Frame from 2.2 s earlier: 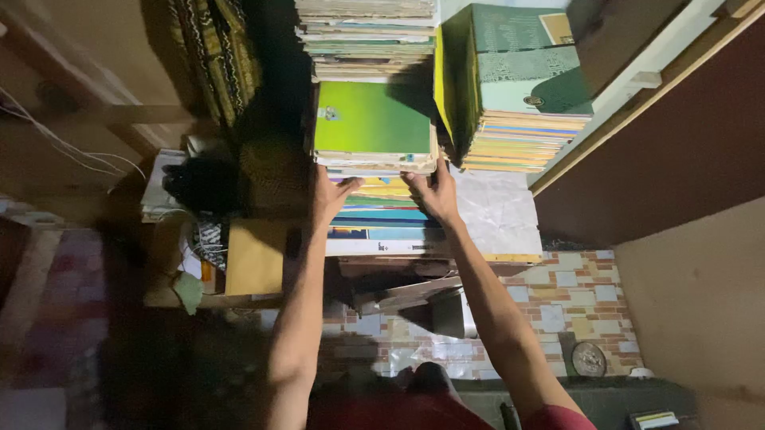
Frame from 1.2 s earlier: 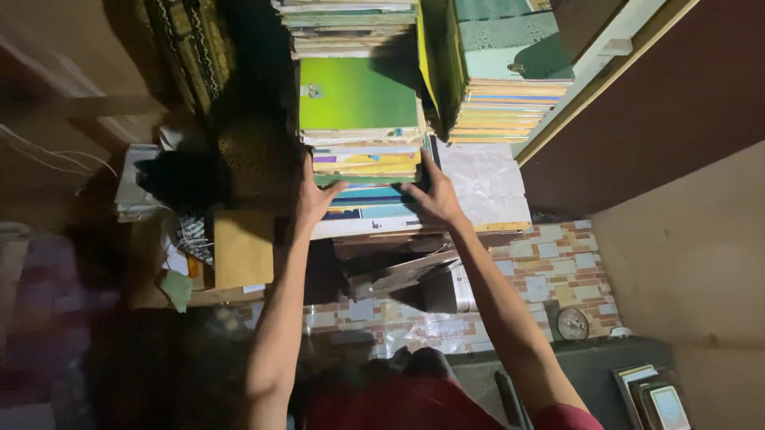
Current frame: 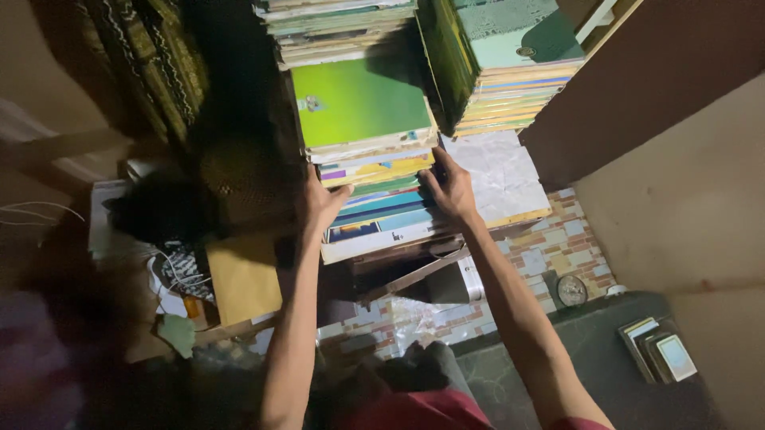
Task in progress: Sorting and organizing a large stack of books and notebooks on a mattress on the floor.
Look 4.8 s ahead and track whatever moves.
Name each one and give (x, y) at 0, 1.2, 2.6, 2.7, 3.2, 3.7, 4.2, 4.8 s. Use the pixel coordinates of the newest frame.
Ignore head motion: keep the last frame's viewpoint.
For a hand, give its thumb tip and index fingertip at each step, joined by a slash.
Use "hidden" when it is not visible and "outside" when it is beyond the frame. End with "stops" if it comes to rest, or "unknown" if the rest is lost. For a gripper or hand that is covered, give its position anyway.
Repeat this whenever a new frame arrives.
left hand: (351, 185)/(325, 164) (348, 195)/(311, 150) (470, 311)/(461, 279) (502, 365)/(505, 335) outside outside outside outside
right hand: (423, 172)/(434, 147) (428, 178)/(441, 143) (471, 295)/(496, 269) (500, 358)/(519, 330) outside outside outside outside

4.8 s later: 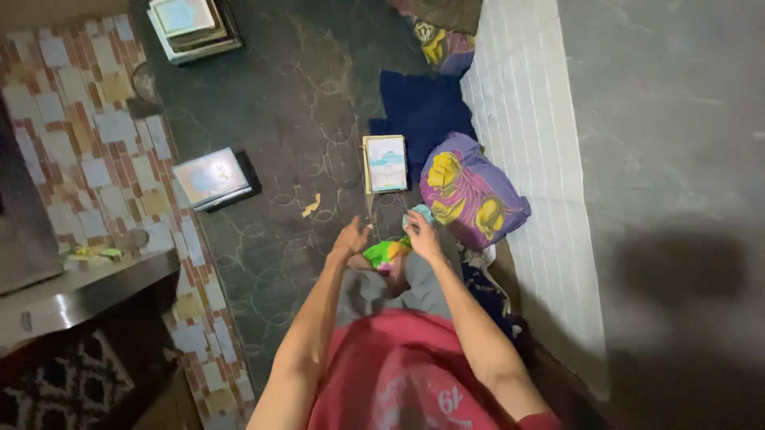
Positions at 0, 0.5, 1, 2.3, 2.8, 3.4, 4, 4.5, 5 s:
bundle of booklets with white and turquoise cover: (386, 164) (386, 164) (390, 140) (362, 145) (359, 145) (355, 145) (351, 145) (359, 144) (366, 146)
left hand: (372, 224)/(361, 218) (382, 178)/(367, 173) (382, 146)/(361, 141) (358, 150)/(345, 142) (352, 151)/(344, 141) (350, 152)/(339, 141) (347, 152)/(336, 141) (353, 154)/(342, 140) (360, 152)/(339, 133)
right hand: (405, 223)/(409, 209) (403, 173)/(406, 166) (402, 135)/(399, 131) (385, 143)/(387, 132) (382, 147)/(385, 133) (385, 146)/(382, 132) (387, 143)/(386, 132) (384, 142)/(379, 138) (378, 151)/(376, 135)

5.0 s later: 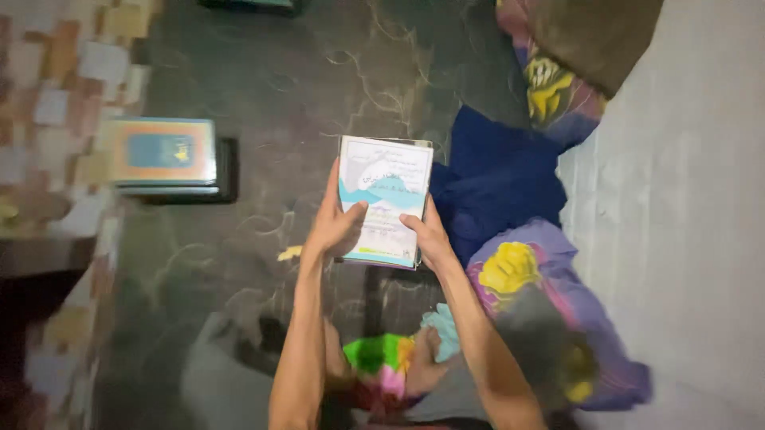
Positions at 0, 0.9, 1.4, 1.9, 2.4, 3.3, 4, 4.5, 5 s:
left hand: (365, 207)/(340, 160) outside unknown

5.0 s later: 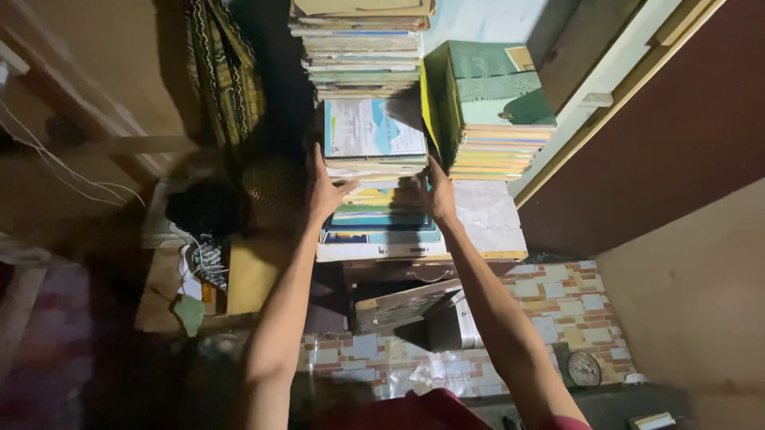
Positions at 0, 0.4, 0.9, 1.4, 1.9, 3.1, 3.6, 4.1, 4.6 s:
left hand: (359, 176)/(314, 139) (351, 175)/(317, 137) (353, 177)/(317, 155) (352, 183)/(323, 167) (350, 187)/(321, 165) (343, 170)/(318, 157) (336, 166)/(327, 166) (348, 179)/(326, 167) (456, 290)/(458, 268)
right hand: (416, 177)/(425, 154) (417, 170)/(420, 153) (417, 177)/(420, 165) (414, 179)/(418, 175) (424, 189)/(422, 177) (408, 168)/(414, 163) (411, 166)/(415, 166) (417, 178)/(420, 175) (475, 274)/(480, 263)

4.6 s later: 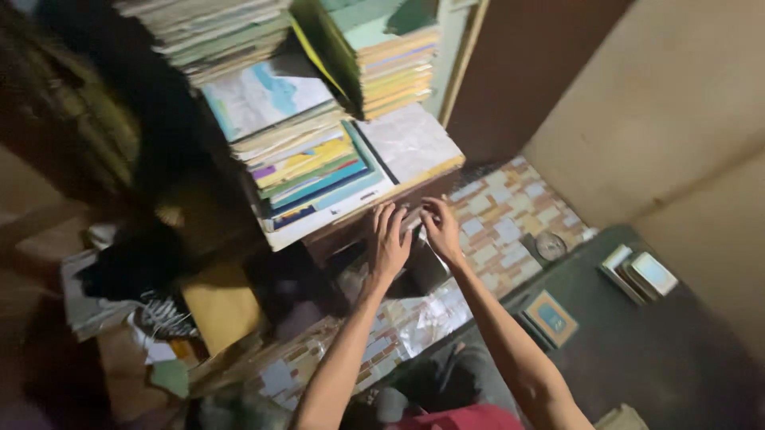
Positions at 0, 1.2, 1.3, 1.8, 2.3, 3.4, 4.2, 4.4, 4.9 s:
worn beige book with ornate border: (622, 419) (622, 419) (622, 419) (622, 419) (636, 417) (623, 400) (596, 380) (596, 380) (606, 389)
stack of books topped by red booklet and green book: hidden hidden hidden hidden hidden outside (630, 425) (628, 423) (651, 427)
left hand: (411, 232)/(405, 211) outside outside (621, 425)/(613, 401) (636, 414)/(626, 406) (616, 395)/(614, 393) (594, 377)/(586, 371) (594, 376)/(586, 370) (603, 385)/(594, 380)
right hand: (423, 211)/(424, 199) outside outside outside outside outside outside outside outside

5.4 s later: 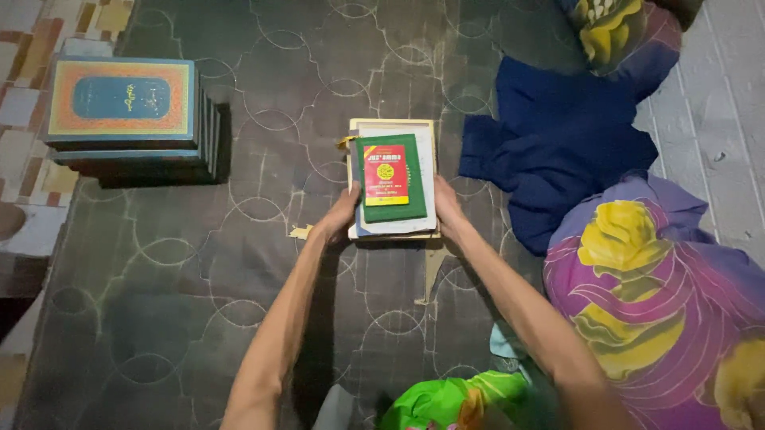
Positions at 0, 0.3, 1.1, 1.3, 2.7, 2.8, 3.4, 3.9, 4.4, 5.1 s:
worn beige book with ornate border: hidden hidden (419, 187) (460, 162) (161, 137) stops
stack of books topped by red booklet and green book: (392, 178) (383, 177) (358, 182) (338, 196) (359, 206) (356, 215) (349, 213) stops
left hand: (357, 181)/(365, 184) (354, 188)/(367, 191) (343, 192)/(339, 191) (327, 205)/(306, 199) (346, 221)/(325, 209) (345, 223)/(326, 214) (336, 218)/(326, 222) (331, 221)/(332, 221) stops
right hand: (429, 175)/(418, 177) (426, 174)/(414, 165) (435, 183)/(445, 163) (483, 168)/(498, 146) (224, 193)/(216, 178) (303, 174)/(299, 160) (387, 207)/(385, 200) (385, 217)/(392, 206) (381, 213)/(386, 209) (379, 217)/(384, 207)

